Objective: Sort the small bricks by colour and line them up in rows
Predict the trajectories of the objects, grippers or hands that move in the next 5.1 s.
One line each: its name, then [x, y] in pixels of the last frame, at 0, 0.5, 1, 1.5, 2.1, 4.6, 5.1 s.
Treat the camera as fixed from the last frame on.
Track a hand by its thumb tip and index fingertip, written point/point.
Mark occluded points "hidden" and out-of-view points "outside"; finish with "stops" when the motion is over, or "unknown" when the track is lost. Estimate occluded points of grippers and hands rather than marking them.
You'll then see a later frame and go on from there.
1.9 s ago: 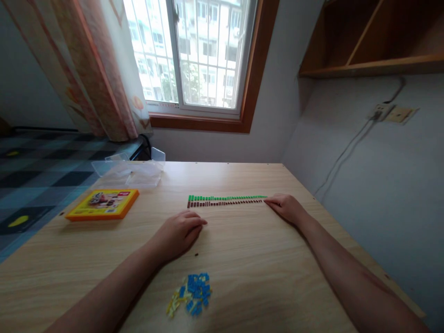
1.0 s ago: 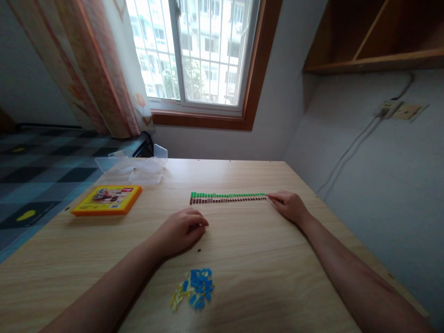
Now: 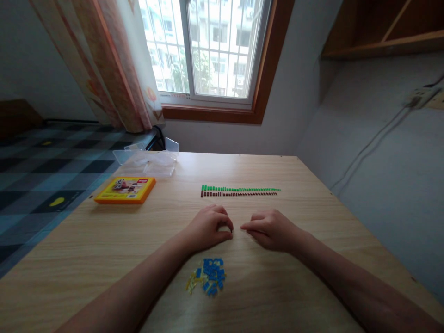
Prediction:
small brown brick: [232, 234] [231, 231] [262, 212] [278, 192] [278, 192] [278, 197] [278, 197]
left hand: [230, 236]/[233, 232] [222, 220]/[222, 220] [216, 215]/[216, 215] [215, 214]/[216, 216] [215, 214]/[216, 216] [187, 201]/[185, 227] [204, 228]/[195, 236]
right hand: [250, 233]/[242, 233] [243, 239]/[231, 231] [265, 213]/[263, 217] [281, 192]/[277, 193] [281, 193]/[276, 193] [222, 264]/[203, 274] [230, 244]/[211, 250]

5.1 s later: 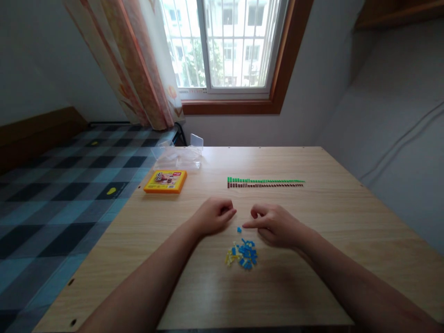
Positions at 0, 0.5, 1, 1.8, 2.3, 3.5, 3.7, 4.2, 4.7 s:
left hand: [235, 212]/[228, 219] [237, 231]/[226, 230] [240, 244]/[229, 237] [235, 238]/[226, 233] [239, 243]/[225, 234] [241, 234]/[226, 235] [242, 237]/[228, 237] [241, 243]/[228, 240] [240, 245]/[228, 241]
right hand: [259, 227]/[243, 231] [260, 232]/[243, 235] [263, 235]/[247, 238] [268, 238]/[253, 244] [268, 237]/[256, 244] [268, 242]/[255, 250] [266, 237]/[251, 241] [268, 241]/[254, 248] [268, 246]/[253, 254]

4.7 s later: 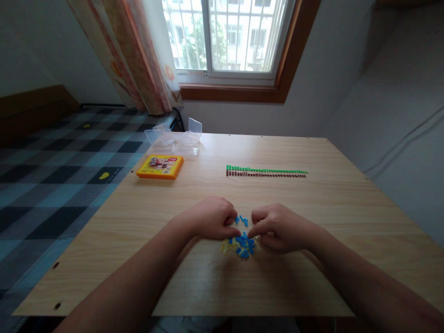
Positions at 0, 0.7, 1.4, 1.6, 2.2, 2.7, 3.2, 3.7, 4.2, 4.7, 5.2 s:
bunch of small blue bricks: [245, 243] [244, 237] [244, 236] [243, 234] [245, 234] [246, 234] [245, 233] [247, 232] [249, 235] [248, 234] [246, 229]
left hand: [236, 234]/[223, 229] [239, 228]/[225, 227] [239, 231]/[225, 229] [239, 231]/[225, 229] [238, 240]/[228, 235] [236, 241]/[226, 237] [237, 241]/[226, 235] [243, 237]/[233, 235] [246, 247]/[234, 241] [249, 239]/[237, 234] [243, 220]/[227, 221]
right hand: [266, 236]/[250, 243] [264, 232]/[251, 239] [265, 239]/[254, 247] [262, 230]/[250, 236] [265, 243]/[251, 251] [263, 241]/[252, 249] [267, 239]/[261, 248] [268, 241]/[264, 251] [267, 236]/[265, 245] [267, 219]/[262, 226] [269, 227]/[259, 232]

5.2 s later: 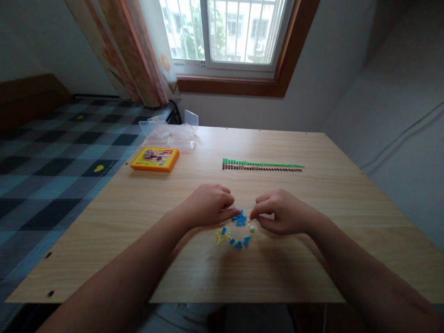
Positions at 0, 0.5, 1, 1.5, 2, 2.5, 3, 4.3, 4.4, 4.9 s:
left hand: [237, 213]/[221, 214] [233, 211]/[217, 214] [232, 210]/[216, 213] [230, 213]/[217, 215] [229, 213]/[217, 215] [231, 214]/[217, 216] [240, 230]/[227, 226] [234, 219]/[221, 219] [234, 215]/[220, 217] [232, 207]/[220, 213]
right hand: [263, 220]/[253, 224] [262, 229]/[254, 238] [266, 220]/[258, 226] [256, 236]/[250, 240] [249, 249]/[245, 246] [247, 224]/[244, 227] [260, 228]/[256, 235] unknown

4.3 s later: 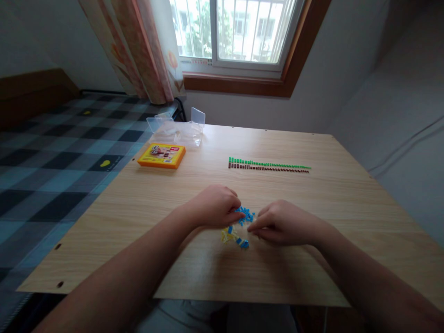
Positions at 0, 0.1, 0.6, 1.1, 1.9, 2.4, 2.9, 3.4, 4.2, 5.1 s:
bunch of small blue bricks: [246, 216] [245, 217] [244, 217] [242, 217] [246, 220] [246, 220] [249, 225] [244, 217] stops
left hand: [240, 217]/[227, 217] [240, 213]/[226, 215] [239, 206]/[226, 211] [236, 209]/[226, 209] [241, 235]/[260, 202] [239, 245]/[260, 208] [253, 233]/[264, 203] [235, 218]/[247, 187] [232, 213]/[245, 187] [232, 217]/[241, 179]

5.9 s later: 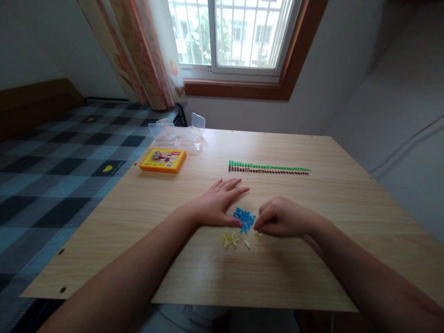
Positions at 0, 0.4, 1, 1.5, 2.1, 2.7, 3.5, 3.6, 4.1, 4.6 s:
left hand: [241, 228]/[249, 190] [250, 236]/[258, 194] [236, 213]/[244, 188] [238, 229]/[248, 192] [228, 216]/[239, 187] [233, 227]/[246, 189] [234, 218]/[244, 189] [232, 219]/[244, 190] [228, 202]/[231, 199] [232, 197]/[232, 198]
right hand: [262, 229]/[255, 234] [262, 230]/[255, 235] [260, 225]/[253, 227] [252, 222]/[257, 218] [269, 235]/[264, 231] [260, 229]/[256, 232] [259, 209]/[252, 210] [258, 210]/[251, 211] [256, 212]/[250, 214] [259, 207]/[254, 209]

